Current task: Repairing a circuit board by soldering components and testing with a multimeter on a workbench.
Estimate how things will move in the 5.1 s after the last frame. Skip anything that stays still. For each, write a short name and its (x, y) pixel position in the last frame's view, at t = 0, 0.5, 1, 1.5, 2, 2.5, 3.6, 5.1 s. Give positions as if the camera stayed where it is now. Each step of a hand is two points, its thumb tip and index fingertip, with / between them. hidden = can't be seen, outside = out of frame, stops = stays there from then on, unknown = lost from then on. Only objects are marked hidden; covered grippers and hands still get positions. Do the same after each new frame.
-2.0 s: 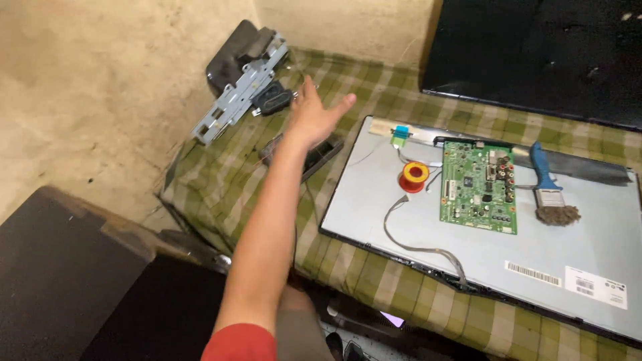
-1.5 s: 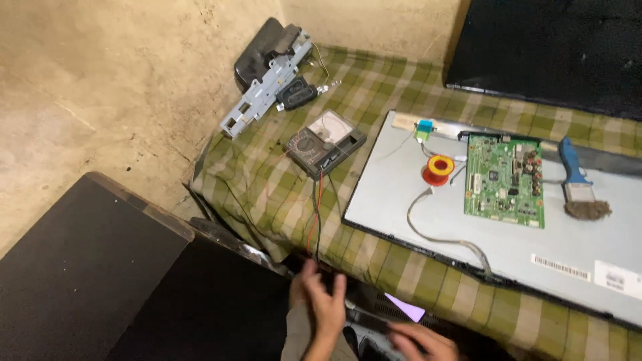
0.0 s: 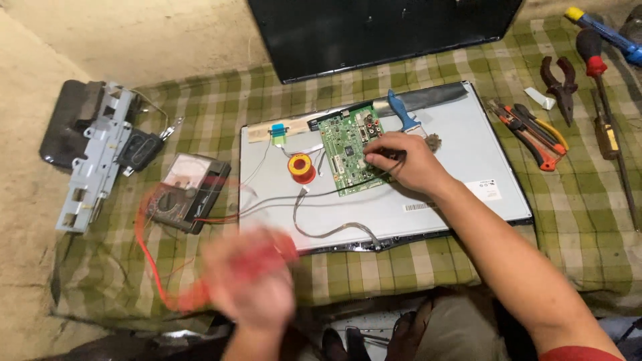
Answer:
red multimeter probe: (263, 259) (328, 149) (334, 157) (335, 159) (336, 161) (336, 159) (333, 159) (336, 166)
black multimeter probe: (389, 154) (385, 163) (380, 163) (379, 162) (382, 163) (385, 163) (385, 163) (379, 165)
left hand: (218, 282)/(270, 240) (342, 154)/(345, 152) (342, 164)/(348, 161) (342, 166)/(346, 163) (345, 169)/(350, 166) (342, 166)/(347, 166) (338, 166)/(344, 166) (343, 175)/(349, 170)
right hand: (368, 160)/(366, 156) (367, 166)/(368, 168) (364, 166)/(366, 168) (363, 166)/(366, 166) (366, 168)/(366, 168) (369, 171)/(367, 170) (370, 172)/(367, 171) (360, 169)/(358, 167)

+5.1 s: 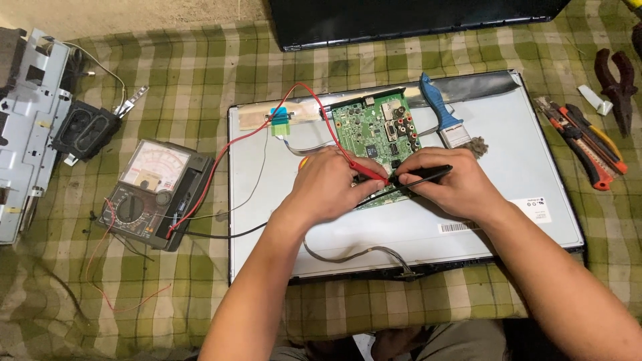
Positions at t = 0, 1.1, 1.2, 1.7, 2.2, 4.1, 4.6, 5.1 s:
red multimeter probe: (367, 171) (367, 171) (366, 172) (371, 169) (358, 148) (308, 112) (353, 113) (353, 113)
black multimeter probe: (427, 176) (429, 174) (430, 175) (431, 173) (416, 166) hidden hidden hidden
orange-handled soldering iron: hidden hidden hidden hidden hidden outside outside (601, 94)
left hand: (377, 186)/(383, 178) (378, 185)/(383, 176) (376, 185)/(383, 176) (380, 180)/(383, 176) (369, 161)/(372, 153) (317, 119)/(305, 150) (364, 146)/(357, 140) (362, 161)/(362, 155)
right hand: (400, 178)/(398, 176) (402, 175)/(402, 176) (403, 175)/(402, 176) (404, 175)/(402, 173) (409, 163)/(401, 157) outside unknown

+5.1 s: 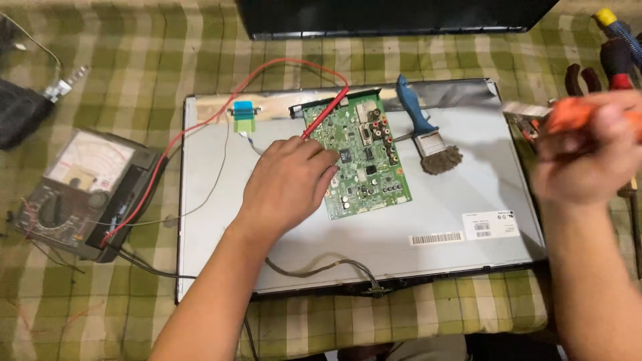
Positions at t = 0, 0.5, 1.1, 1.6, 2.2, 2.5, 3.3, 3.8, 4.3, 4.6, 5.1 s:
orange-handled soldering iron: (577, 115) (490, 161) (485, 163) (484, 163) (483, 163) (483, 163) outside outside outside outside outside
left hand: (332, 169)/(333, 163) (321, 174)/(322, 175) (327, 175)/(326, 171) (327, 176)/(328, 170) (327, 176)/(327, 171) (327, 176)/(327, 171) (339, 179)/(340, 171) (341, 182)/(337, 173) (333, 163)/(325, 149) stops
right hand: (612, 109)/(595, 109) (493, 150)/(491, 151) (487, 153)/(485, 152) (486, 154)/(484, 152) (485, 156)/(483, 153) (486, 155)/(485, 154) outside outside outside outside (557, 117)/(565, 112)

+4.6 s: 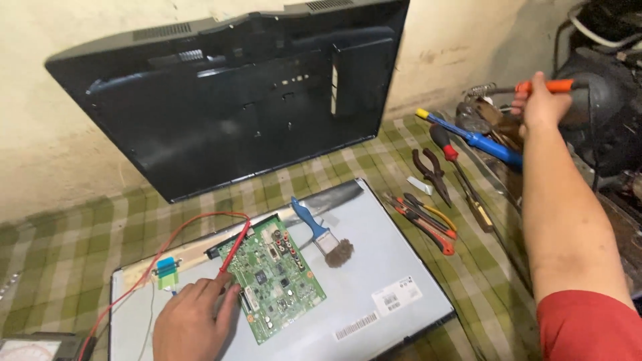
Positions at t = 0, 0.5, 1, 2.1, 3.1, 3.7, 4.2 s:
orange-handled soldering iron: (532, 87) (521, 111) hidden hidden hidden hidden hidden
orange and black utility knife: (423, 224) (423, 224) hidden (316, 256) (312, 254) (322, 255) (329, 253)
left hand: (236, 287)/(229, 278) (235, 290)/(229, 279) (267, 321)/(256, 287) stops
right hand: (536, 73)/(524, 88) (398, 191)/(407, 184) (322, 250)/(308, 238) (299, 293)/(286, 296) (293, 296)/(287, 300) (297, 295)/(291, 295) (302, 299)/(297, 295)

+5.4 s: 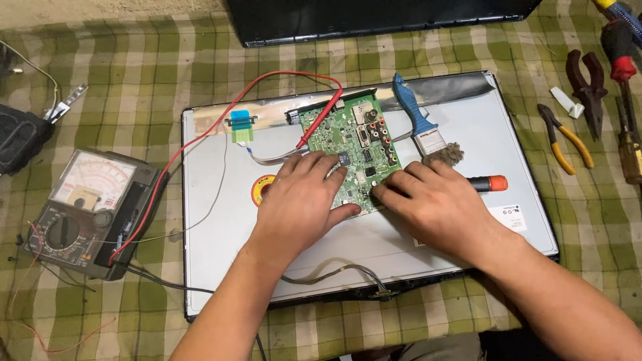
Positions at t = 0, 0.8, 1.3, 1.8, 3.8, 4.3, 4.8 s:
orange and black utility knife: (469, 185) (472, 191) (472, 193) (478, 196) (585, 137) stops
right hand: (391, 198)/(381, 195) (392, 200)/(376, 195) (389, 201)/(376, 196) (392, 203)/(384, 199) outside (527, 225)/(512, 204) (513, 221)/(498, 201)

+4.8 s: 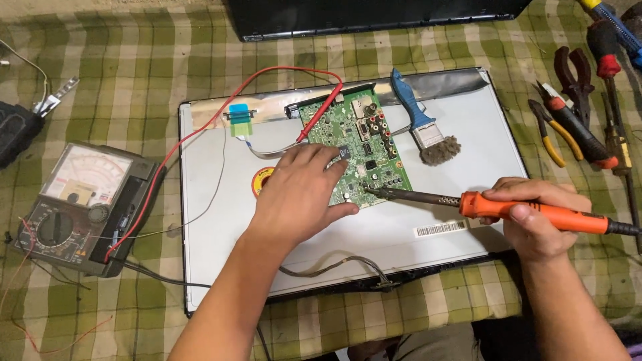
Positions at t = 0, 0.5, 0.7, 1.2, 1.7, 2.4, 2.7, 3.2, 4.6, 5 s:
orange-handled soldering iron: (500, 209) (495, 208) (494, 209) (494, 209) (494, 210) (494, 211) (497, 211) (498, 211) outside outside
right hand: (514, 210)/(499, 191) (509, 209)/(492, 189) (506, 209)/(491, 191) (506, 211)/(494, 193) (506, 212)/(490, 193) (505, 213)/(492, 192) (509, 213)/(496, 193) (510, 216)/(498, 194) outside outside

